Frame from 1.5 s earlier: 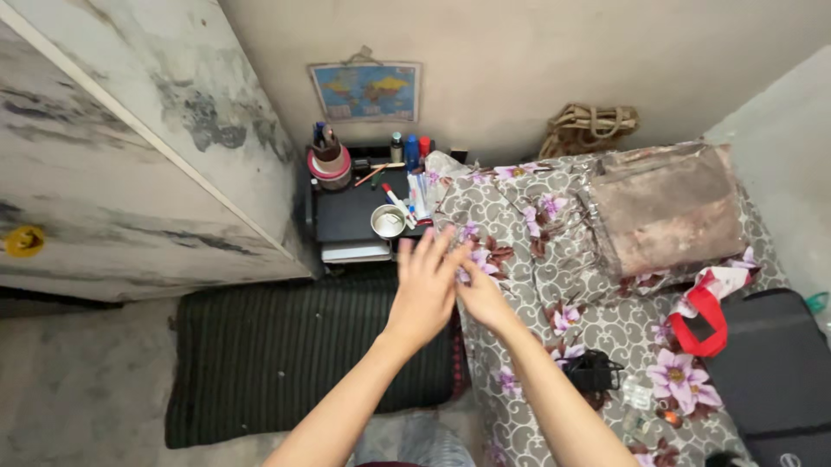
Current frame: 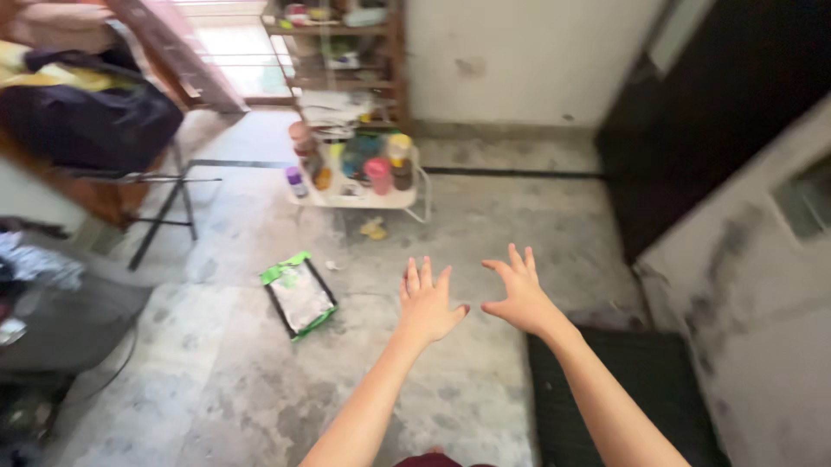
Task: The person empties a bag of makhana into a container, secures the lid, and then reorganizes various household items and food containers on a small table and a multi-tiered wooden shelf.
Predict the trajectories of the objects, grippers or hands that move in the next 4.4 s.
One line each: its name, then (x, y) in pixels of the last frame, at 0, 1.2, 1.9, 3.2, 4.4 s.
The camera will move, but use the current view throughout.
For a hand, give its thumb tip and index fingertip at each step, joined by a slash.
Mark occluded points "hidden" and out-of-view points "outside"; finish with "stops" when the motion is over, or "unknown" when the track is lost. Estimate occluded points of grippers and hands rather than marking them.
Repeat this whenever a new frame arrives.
green playing card: hidden (373, 83) (373, 83) (375, 80) (335, 150)
left hand: (466, 313)/(444, 269) (385, 176)/(361, 151) (316, 108)/(299, 93) (365, 113)/(358, 106) (334, 158)/(332, 165)
right hand: (484, 310)/(485, 263) (389, 179)/(379, 154) (354, 113)/(355, 96) (391, 87)/(399, 89) (360, 186)/(366, 196)

